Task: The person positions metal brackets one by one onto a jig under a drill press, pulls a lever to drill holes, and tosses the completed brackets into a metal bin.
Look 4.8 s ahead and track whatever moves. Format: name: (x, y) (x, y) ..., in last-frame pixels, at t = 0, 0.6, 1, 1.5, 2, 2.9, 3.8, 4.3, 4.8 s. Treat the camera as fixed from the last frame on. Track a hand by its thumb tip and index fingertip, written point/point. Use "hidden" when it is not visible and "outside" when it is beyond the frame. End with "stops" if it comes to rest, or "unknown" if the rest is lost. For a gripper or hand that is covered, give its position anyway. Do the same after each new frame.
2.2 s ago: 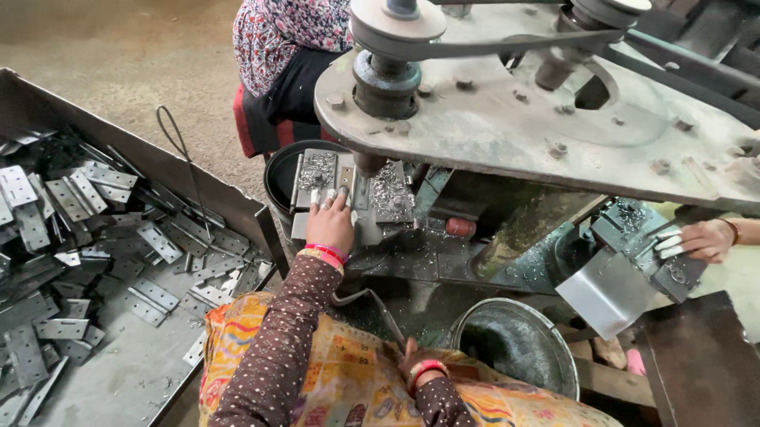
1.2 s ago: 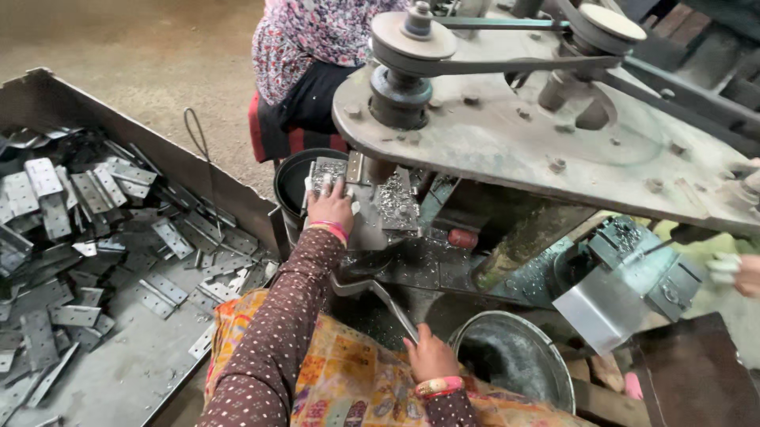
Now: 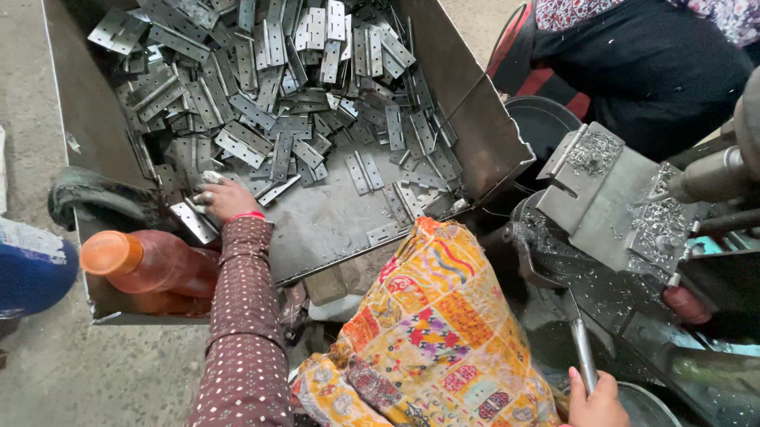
bent metal drill lever: (572, 314) (585, 321) (588, 320) (583, 328) (536, 320) (571, 316) (536, 324) (579, 328) (584, 324)
metal hinge bracket: (209, 190) (437, 196) (648, 235) (642, 222) (639, 219) (640, 198) (652, 189) (634, 273) (675, 240)
metal hinge bracket: (194, 221) (290, 242) (391, 264) stops
left hand: (230, 187)/(212, 179) (420, 190)/(424, 162) (634, 244)/(638, 203) (625, 248)/(618, 234) (616, 243)/(609, 232) (611, 229)/(603, 221) (624, 223)/(619, 220) (605, 292)/(613, 277) (648, 252)/(655, 241)
right hand: (571, 371)/(595, 373) (583, 377)/(600, 382) (583, 372)/(601, 376) (577, 373)/(596, 380) (541, 365)/(541, 375) (564, 380)/(585, 382) (523, 371)/(549, 361) (577, 375)/(597, 381) (579, 373)/(599, 376)

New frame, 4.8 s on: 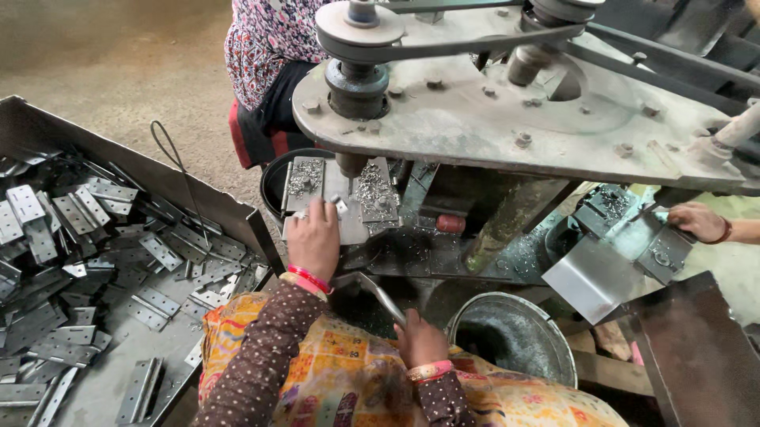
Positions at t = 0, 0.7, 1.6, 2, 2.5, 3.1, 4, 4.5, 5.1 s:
metal hinge bracket: (337, 208) (328, 220) (336, 204) (337, 206) (337, 208) (337, 203) (339, 188) (334, 184) (334, 176)
left hand: (331, 225)/(329, 217) (321, 246)/(316, 237) (343, 236)/(338, 228) (344, 234)/(337, 229) (342, 243)/(336, 233) (337, 237)/(334, 229) (338, 224)/(337, 223) (334, 221)/(333, 219) (335, 216)/(337, 209)
right hand: (396, 327)/(409, 317) (395, 326)/(407, 317) (405, 337)/(412, 336) (405, 333)/(414, 328) (409, 331)/(416, 328) (410, 336)/(416, 325) (409, 341)/(416, 324) (410, 340)/(415, 334) (402, 338)/(412, 327)

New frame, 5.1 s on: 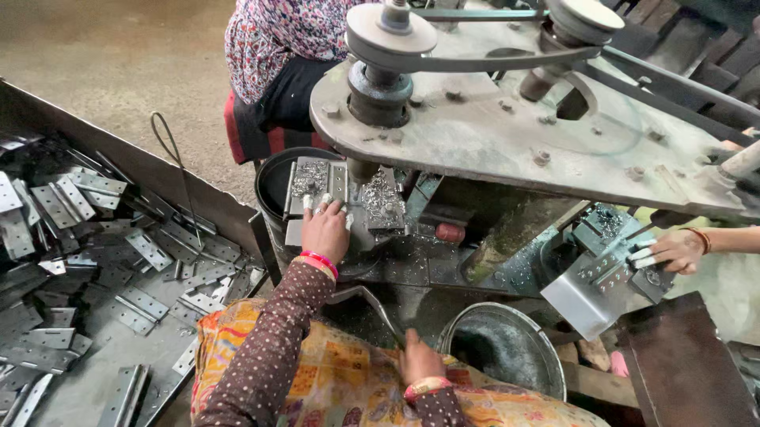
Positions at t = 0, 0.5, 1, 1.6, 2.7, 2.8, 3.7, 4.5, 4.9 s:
bent metal drill lever: (378, 308) (389, 304) (387, 304) (379, 308) (377, 310) (376, 313) (377, 311) (374, 315) (376, 323)
metal hinge bracket: (125, 396) (125, 396) (127, 387) (314, 231) (346, 213) (345, 216) (340, 210) stops
left hand: (340, 224)/(342, 217) (232, 283)/(219, 257) (141, 395)/(130, 395) (313, 254)/(317, 237) (351, 237)/(342, 228) (346, 237)/(339, 225) (338, 236)/(335, 230) stops
right hand: (399, 351)/(409, 340) (408, 341)/(419, 329) (408, 342)/(419, 328) (401, 345)/(411, 331) (400, 343)/(410, 352) (402, 341)/(411, 351) (401, 355)/(412, 348) stops

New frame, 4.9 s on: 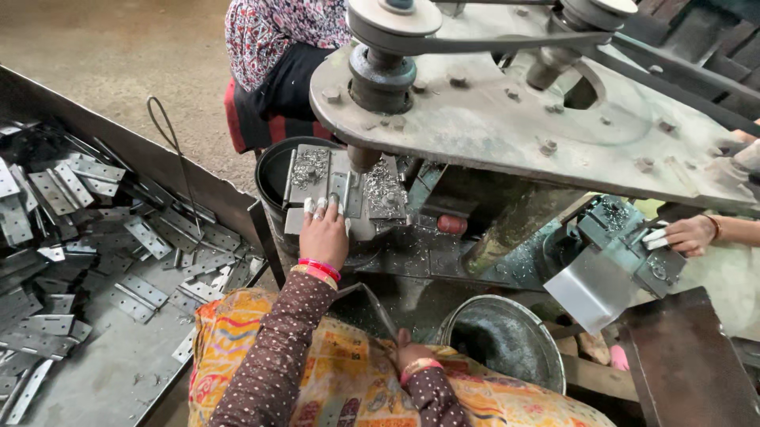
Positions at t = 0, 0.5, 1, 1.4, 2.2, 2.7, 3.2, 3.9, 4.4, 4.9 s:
bent metal drill lever: (378, 308) (374, 303) (379, 304) (381, 289) (377, 294) (379, 293) (376, 300) (381, 300) (378, 293) (376, 304)
metal hinge bracket: (343, 191) (338, 175) (343, 166) (344, 182) (318, 219) (344, 211) (343, 201) (350, 189) (343, 178) (339, 179)
left hand: (339, 225)/(337, 219) (338, 215)/(337, 212) (347, 202)/(346, 200) (345, 220)/(345, 218) (343, 231)/(340, 214) (345, 236)/(340, 228) (343, 224)/(338, 218) (346, 215)/(346, 212) (341, 213)/(340, 209) (338, 217)/(337, 213)
right hand: (397, 347)/(408, 331) (394, 350)/(401, 335) (402, 346)/(408, 341) (402, 333)/(418, 325) (396, 328)/(411, 323) (396, 328)/(411, 323) (399, 342)/(411, 335) (402, 338)/(416, 331) (396, 343)/(414, 330) (398, 337)/(405, 331)

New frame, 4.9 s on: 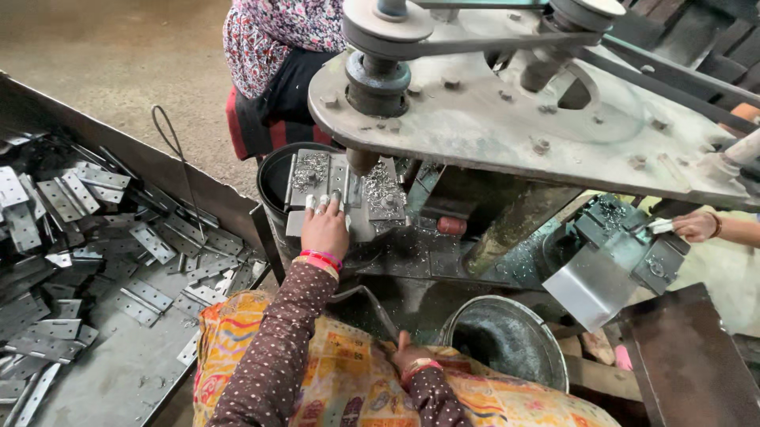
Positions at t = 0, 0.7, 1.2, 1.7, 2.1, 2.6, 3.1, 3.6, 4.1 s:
bent metal drill lever: (378, 308) (376, 303) (400, 299) (391, 292) (395, 293) (390, 295) (388, 293) (390, 293) (395, 289)
metal hinge bracket: hidden hidden hidden outside (29, 426) (143, 370) stops
left hand: (341, 221)/(339, 218) (340, 217)/(342, 212) (274, 243)/(257, 222) outside (121, 389)/(97, 389) outside (87, 389)/(74, 369) (107, 398)/(99, 393) (120, 415)/(128, 389)
right hand: (400, 341)/(407, 335) (396, 349)/(408, 335) (415, 332)/(425, 320) stops

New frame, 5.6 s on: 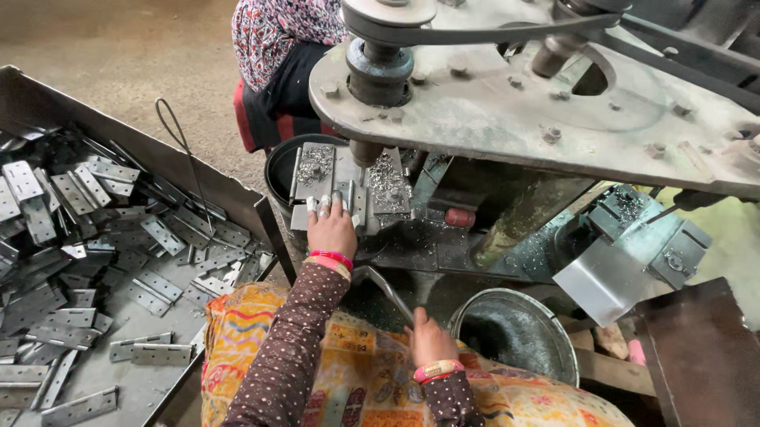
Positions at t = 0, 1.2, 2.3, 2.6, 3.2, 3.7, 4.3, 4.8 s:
bent metal drill lever: (385, 287) (387, 297) (383, 295) (383, 305) (381, 288) (383, 287) (384, 286) (383, 299)
metal hinge bracket: (349, 202) (349, 189) (332, 170) (335, 162) (360, 234) (336, 222) (365, 205) (351, 193)
left hand: (346, 222)/(343, 215) (352, 215)/(352, 213) (343, 211)/(343, 208) (342, 200)/(344, 200) (350, 258)/(351, 240) (350, 216)/(347, 208) (349, 229)/(345, 215) (351, 219)/(346, 208)
right hand: (406, 327)/(421, 320) (407, 353)/(424, 336) (412, 338)/(419, 327) (404, 340)/(414, 330) (404, 321)/(419, 317) (401, 322)/(417, 319) (402, 322)/(419, 317) (405, 341)/(414, 338)

